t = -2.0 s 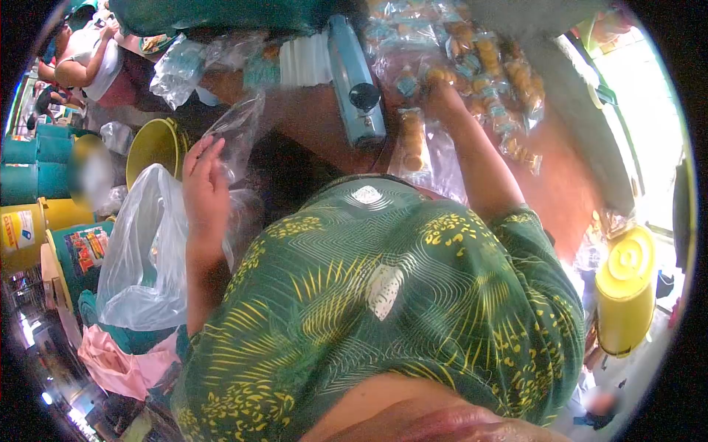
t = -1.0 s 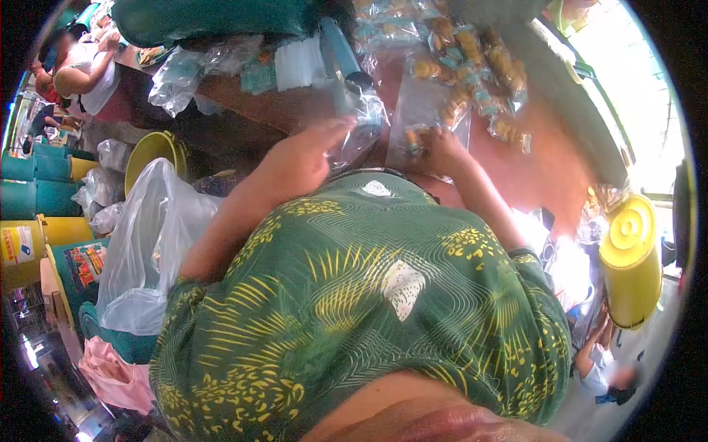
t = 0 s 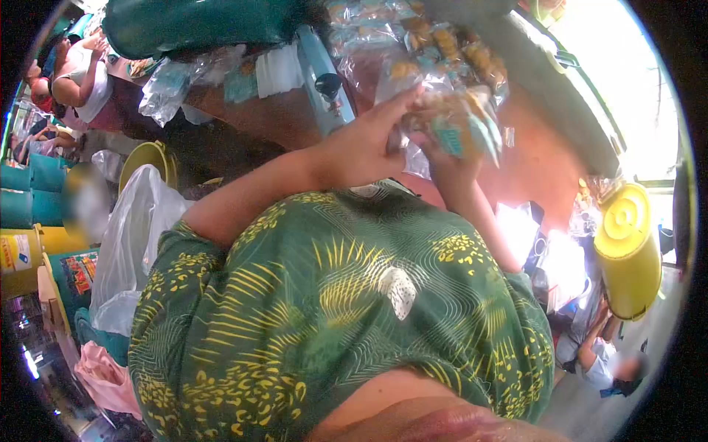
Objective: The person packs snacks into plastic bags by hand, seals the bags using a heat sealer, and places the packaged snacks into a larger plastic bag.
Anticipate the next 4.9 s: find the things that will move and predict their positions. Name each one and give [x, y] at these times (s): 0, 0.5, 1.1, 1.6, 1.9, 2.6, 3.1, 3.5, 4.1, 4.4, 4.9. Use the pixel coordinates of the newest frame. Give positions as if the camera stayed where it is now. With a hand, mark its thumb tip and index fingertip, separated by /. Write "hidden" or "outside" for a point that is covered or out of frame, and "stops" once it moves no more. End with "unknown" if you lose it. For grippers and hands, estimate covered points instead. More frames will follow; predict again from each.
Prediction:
clear plastic bag: [412, 149] [422, 155] [433, 160] [419, 152] [414, 144] [404, 140] [405, 145] [422, 144] [422, 138] [430, 133] [418, 135]
bunch of small snack packets: [456, 124] hidden hidden [419, 153] [407, 150] [398, 147] [402, 148] hidden hidden hidden hidden
bunch of small snack packets: hidden hidden hidden [466, 83] [460, 93] [449, 112] [495, 79] [432, 122] hidden hidden hidden
bunch of small snack packets: hidden hidden hidden hidden hidden hidden hidden hidden [491, 128] [462, 133] [457, 125]
left hand: [399, 152]/[416, 94] [414, 155]/[441, 126] [402, 149]/[438, 126] [376, 137]/[410, 117] [383, 132]/[403, 118] [373, 123]/[395, 104] [377, 139]/[403, 94] [398, 142]/[418, 94] [363, 123]/[401, 117] [386, 120]/[400, 101] [370, 123]/[387, 90]
right hand: [406, 134]/[434, 102] [397, 146]/[385, 126] [405, 172]/[395, 157] [449, 147]/[427, 126] [450, 79]/[458, 67] [439, 143]/[432, 110] [453, 117]/[467, 69] [427, 129]/[439, 107] [492, 113]/[480, 98] [471, 146]/[470, 125] [460, 139]/[459, 118]

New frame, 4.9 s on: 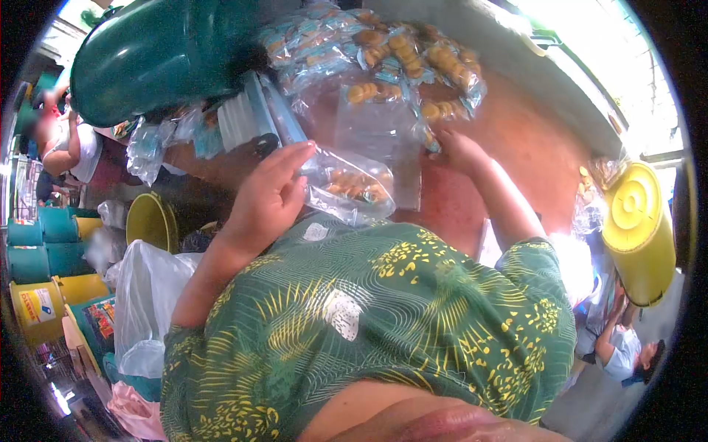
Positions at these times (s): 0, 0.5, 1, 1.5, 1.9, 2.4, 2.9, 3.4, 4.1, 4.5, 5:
bunch of small snack packets: [429, 138] [437, 124] [423, 167] hidden hidden hidden hidden hidden hidden hidden hidden
bunch of small snack packets: [371, 93] [371, 93] [371, 93] [371, 93] [367, 108] [375, 110] [359, 124] [345, 100] hidden hidden hidden
left hand: [301, 182]/[311, 146] [298, 195]/[310, 146] [336, 200]/[351, 139] [305, 186]/[328, 148] [307, 197]/[322, 170] [307, 196]/[326, 169] [310, 197]/[332, 160] [320, 192]/[337, 142] [313, 185]/[332, 134] [302, 185]/[321, 134] [305, 190]/[328, 140]
right hand: [433, 153]/[430, 129] [443, 144]/[441, 105] [383, 175]/[390, 135] [362, 125]/[354, 113] [374, 96]/[379, 83] [407, 57]/[410, 50] [376, 135]/[378, 112] [384, 126]/[419, 67] [401, 143]/[397, 116] [466, 89]/[478, 90] [476, 94]/[485, 92]

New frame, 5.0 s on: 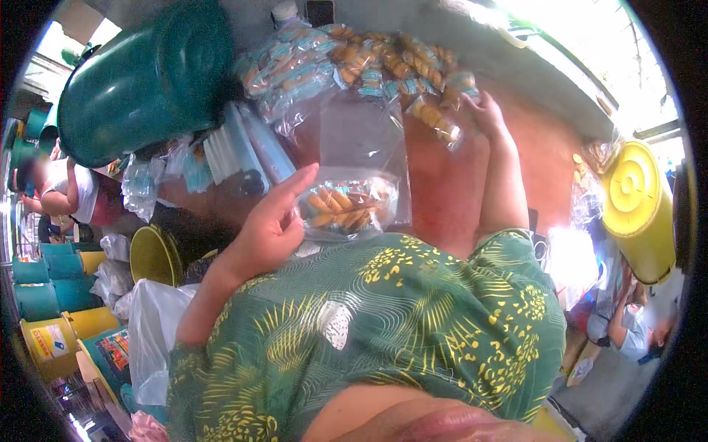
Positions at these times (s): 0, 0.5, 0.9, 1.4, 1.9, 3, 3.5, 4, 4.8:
clear plastic bag: [348, 204] [349, 212] [347, 215] [334, 211] [330, 232] [338, 217] [346, 216] [308, 231] [264, 178]
bunch of small snack packets: [436, 122] [424, 133] [414, 167] hidden hidden hidden hidden hidden hidden
left hand: [293, 221]/[310, 170] [307, 227]/[318, 176] [320, 218]/[334, 170] [318, 218]/[332, 174] [297, 225]/[315, 193] [314, 199]/[303, 186] [325, 192]/[322, 189] [248, 202]/[244, 172] [228, 200]/[246, 193]
right hand: [459, 97]/[469, 93] [424, 156]/[435, 121] [365, 187]/[377, 141] [354, 210]/[352, 186] [351, 253]/[338, 223] [394, 212]/[398, 195] [384, 214]/[392, 195] [310, 207]/[320, 193] [306, 134]/[303, 134]

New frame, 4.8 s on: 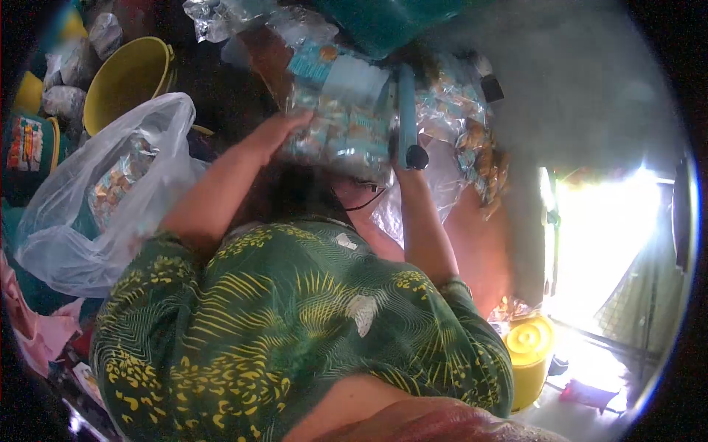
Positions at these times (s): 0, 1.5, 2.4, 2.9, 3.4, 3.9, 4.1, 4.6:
clear plastic bag: [343, 127] [347, 91] [328, 141] [206, 155] [170, 138] [205, 129] [201, 137] [186, 141]
large translucent plastic bag: [105, 199] [105, 199] [189, 163] [212, 144] [185, 144] [205, 137] [204, 145] [187, 145]
blue heat sealer: [407, 122] [393, 129] hidden hidden hidden [417, 121] stops
left hand: [310, 112]/[318, 122] [323, 85]/[323, 89] [262, 116]/[246, 79] [130, 185]/[120, 165] [102, 148]/[99, 118] [157, 179]/[153, 167] [166, 175]/[174, 163] [138, 189]/[162, 171]
right hand: [401, 134]/[394, 130] [400, 146]/[398, 124] [362, 162]/[352, 106] [235, 166]/[222, 112] [177, 170]/[172, 124] [226, 144]/[241, 113] [216, 145]/[229, 121] [194, 169]/[187, 134]

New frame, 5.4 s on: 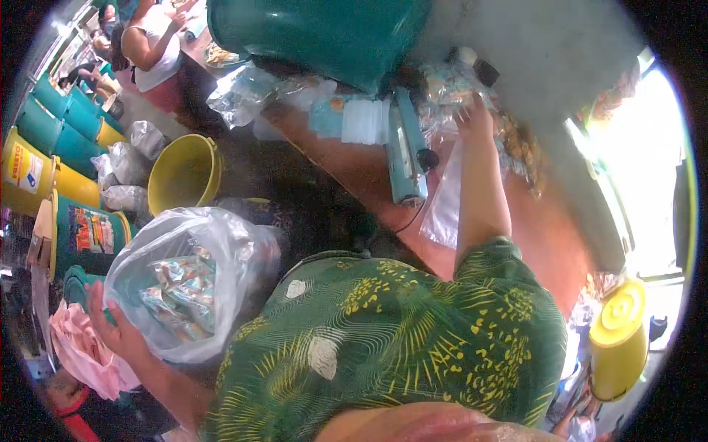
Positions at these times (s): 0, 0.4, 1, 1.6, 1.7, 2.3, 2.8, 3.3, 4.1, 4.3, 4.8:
large translucent plastic bag: [188, 282] [188, 282] [193, 289] [204, 239] [203, 246] [262, 206] [282, 191] [283, 195] [240, 236] [243, 237] [243, 208]
sealed bag of snack packets: [454, 88] [452, 89] [495, 75] [216, 219] [212, 229] [248, 199] hidden hidden hidden hidden hidden
sealed bag of snack packets: hidden hidden hidden hidden hidden [452, 35] [436, 35] [429, 38] outside [222, 114] [240, 174]
left hand: [112, 299]/[100, 285] [156, 262]/[121, 221] [150, 265]/[138, 233] [142, 135]/[135, 139] [142, 153]/[133, 156] [180, 156]/[173, 159] [196, 169]/[186, 167] [198, 188]/[180, 182] [189, 181]/[176, 169] [175, 133]/[175, 130] [160, 94]/[159, 94]
right hand: [476, 92]/[471, 91] [459, 80]/[459, 79] [434, 90]/[441, 75] [234, 226]/[214, 193] [220, 237]/[201, 212] [457, 15]/[454, 11] [443, 54]/[445, 49] [436, 38]/[432, 45] [422, 25]/[430, 2] [286, 176]/[246, 120] [259, 177]/[226, 151]

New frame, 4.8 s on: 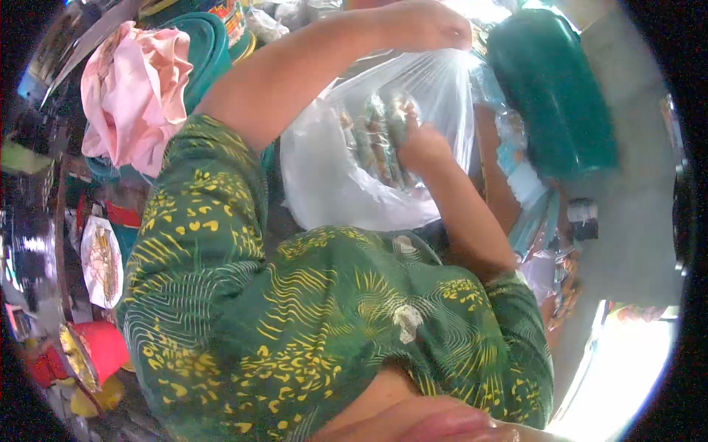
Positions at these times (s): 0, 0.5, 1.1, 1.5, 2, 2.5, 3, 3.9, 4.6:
large translucent plastic bag: [376, 144] [409, 150] stops
sealed bag of snack packets: [400, 127] [446, 136] [508, 177] hidden hidden hidden hidden hidden hidden
clear plastic bag: [553, 286] [553, 286] [553, 286] [536, 291] [548, 341] [561, 323] [565, 294] [545, 313] [545, 309]
left hand: [467, 44]/[460, 40] [400, 193]/[422, 162] [414, 175]/[413, 144] [547, 304]/[560, 285] [550, 298]/[549, 292] [568, 316]/[567, 314] [555, 291]/[554, 280] [536, 299]/[542, 298] [526, 287]/[544, 291]
right hand: [407, 145]/[413, 106] [404, 169]/[400, 148] [509, 232]/[510, 221] [531, 292]/[536, 290] [554, 362]/[560, 355] [572, 310]/[569, 314] [583, 246]/[582, 246] [542, 317]/[547, 312] [518, 314]/[524, 312]

